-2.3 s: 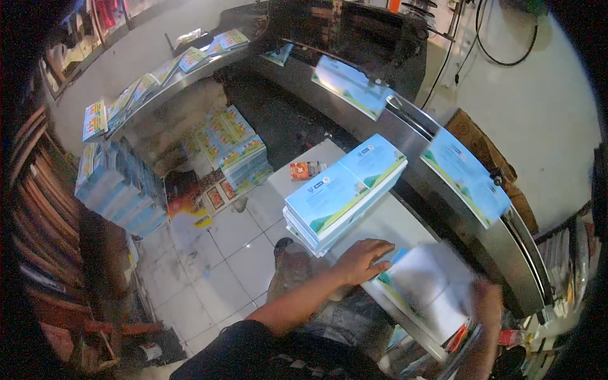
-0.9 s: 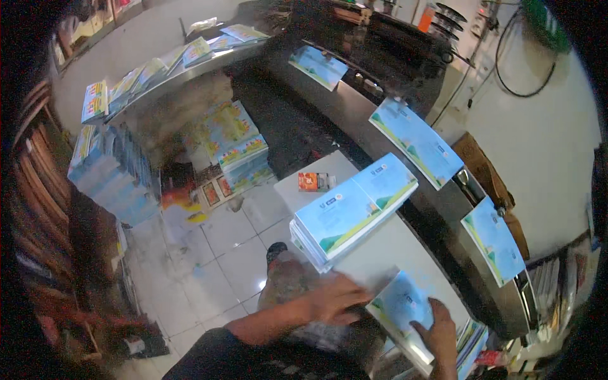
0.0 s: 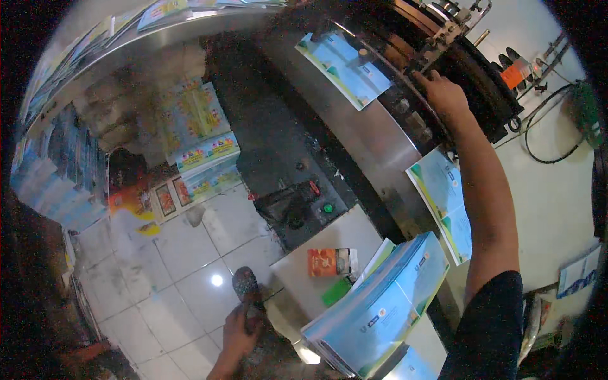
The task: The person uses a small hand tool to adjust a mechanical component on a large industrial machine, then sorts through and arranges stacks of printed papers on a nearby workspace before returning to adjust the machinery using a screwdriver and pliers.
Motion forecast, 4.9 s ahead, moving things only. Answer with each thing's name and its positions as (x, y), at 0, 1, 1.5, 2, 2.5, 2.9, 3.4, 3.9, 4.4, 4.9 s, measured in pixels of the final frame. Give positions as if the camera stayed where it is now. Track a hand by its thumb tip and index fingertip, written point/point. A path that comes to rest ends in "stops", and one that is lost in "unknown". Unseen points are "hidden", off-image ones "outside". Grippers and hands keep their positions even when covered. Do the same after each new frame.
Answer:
right hand: (430, 91)/(417, 74) (433, 92)/(414, 72) (431, 91)/(412, 71) (432, 89)/(418, 62) (435, 94)/(418, 63) (437, 90)/(417, 65) (435, 91)/(417, 67) (428, 94)/(410, 75) (425, 98)/(404, 79) (423, 93)/(409, 75)

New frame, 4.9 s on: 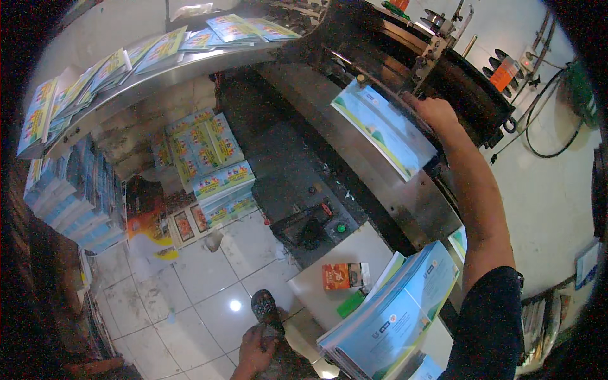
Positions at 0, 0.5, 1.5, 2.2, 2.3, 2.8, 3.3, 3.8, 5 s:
light blue printed booklet: hidden hidden outside (508, 321) (506, 320) (508, 320) (507, 305) (572, 220) (484, 264)
left hand: (276, 342)/(262, 326) (277, 342)/(262, 325) (292, 335)/(276, 316) (276, 332)/(258, 312) (283, 333)/(262, 313) (295, 335)/(276, 319) (288, 334)/(271, 322) (297, 332)/(280, 316) (285, 334)/(268, 321)
right hand: (420, 109)/(405, 93) (426, 102)/(427, 92) outside (490, 341)/(497, 327) (484, 346)/(494, 332) outside/(460, 362) (503, 328)/(514, 310) (568, 265)/(575, 247) outside

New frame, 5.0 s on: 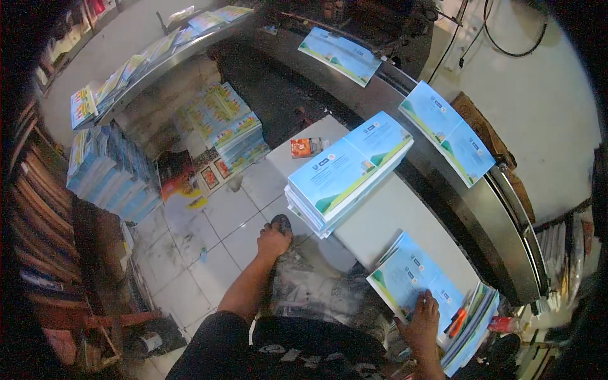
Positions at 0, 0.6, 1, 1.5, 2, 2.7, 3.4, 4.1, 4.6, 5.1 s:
light blue printed booklet: (414, 283) (542, 204) (344, 56) stops
light blue printed booklet: hidden (423, 279) (423, 279) (418, 277) (422, 278) (517, 224) (424, 130) stops
right hand: (400, 322)/(426, 294) (543, 228)/(546, 217) (452, 271)/(458, 259) (411, 318)/(421, 290) (418, 318)/(426, 296) (504, 258)/(509, 246) (441, 234)/(450, 200) (358, 27)/(345, 20) (360, 28)/(347, 19) (359, 24)/(347, 9)

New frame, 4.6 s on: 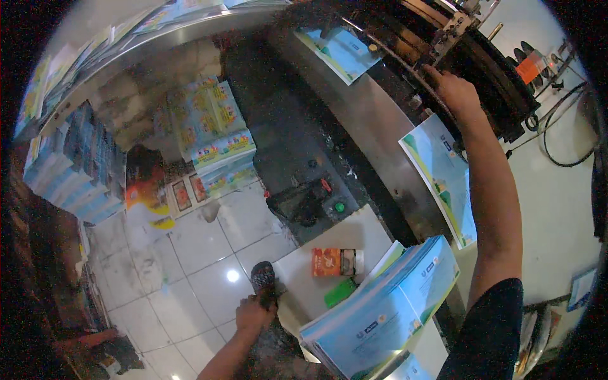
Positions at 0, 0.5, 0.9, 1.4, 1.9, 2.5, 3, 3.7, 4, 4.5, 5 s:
light blue printed booklet: (409, 369) (409, 369) (409, 369) (409, 369) (409, 369) (409, 369) (409, 369) (409, 369) (409, 369) (409, 369) outside
right hand: (438, 85)/(425, 65) (439, 80)/(430, 52) (441, 86)/(431, 54) (445, 84)/(427, 57) (434, 87)/(423, 65) (432, 93)/(417, 76) (430, 88)/(418, 75) (432, 88)/(418, 71) (432, 85)/(422, 69) (452, 352)/(459, 345) outside

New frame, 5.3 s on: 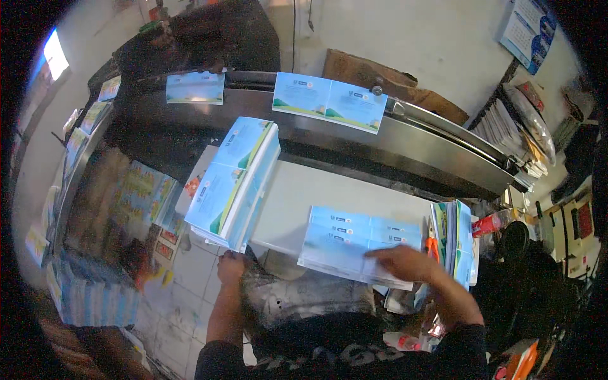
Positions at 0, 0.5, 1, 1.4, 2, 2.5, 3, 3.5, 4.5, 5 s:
light blue printed booklet: (355, 256) (445, 118) (330, 99) stops
light blue printed booklet: hidden (367, 239) (365, 235) (372, 244) (359, 257) (469, 85) (438, 132) stops
left hand: (244, 254)/(235, 253) (240, 256)/(232, 254) (245, 253)/(234, 253) (244, 253)/(238, 254) (242, 251)/(234, 252) (241, 250)/(233, 252) (241, 252)/(233, 253) (237, 255)/(229, 257) (228, 281)/(223, 282) (213, 309)/(207, 309)
right hand: (386, 263)/(375, 247) (463, 137)/(458, 123) (374, 268)/(369, 234) (376, 279)/(370, 247) (384, 257)/(376, 242) (482, 110)/(476, 86) (445, 173)/(444, 159) (371, 175)/(367, 158) (189, 43)/(198, 37) (191, 36)/(200, 32)

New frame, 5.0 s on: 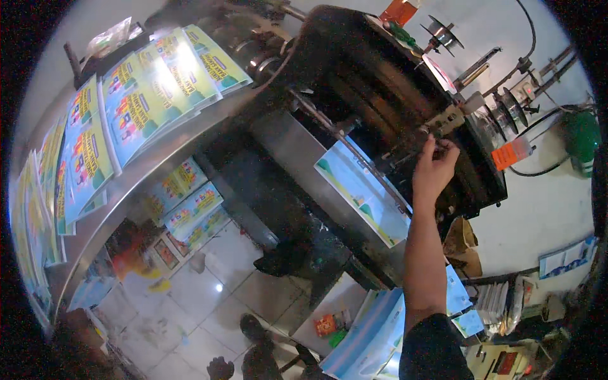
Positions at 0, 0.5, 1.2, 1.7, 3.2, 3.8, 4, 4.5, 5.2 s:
left hand: (232, 363)/(221, 358) (230, 354)/(218, 349) (399, 163)/(408, 141) (395, 176)/(401, 152) (394, 175)/(398, 153) (393, 176)/(398, 155) (388, 174)/(396, 153) (423, 136)/(423, 127) (424, 133)/(423, 123)
right hand: (429, 136)/(439, 142) (415, 142)/(421, 146) (425, 155)/(434, 160) (438, 156)/(443, 159) (439, 157)/(444, 158) (443, 156)/(444, 162) (436, 156)/(440, 159) (423, 155)/(434, 159) (415, 154)/(427, 155)

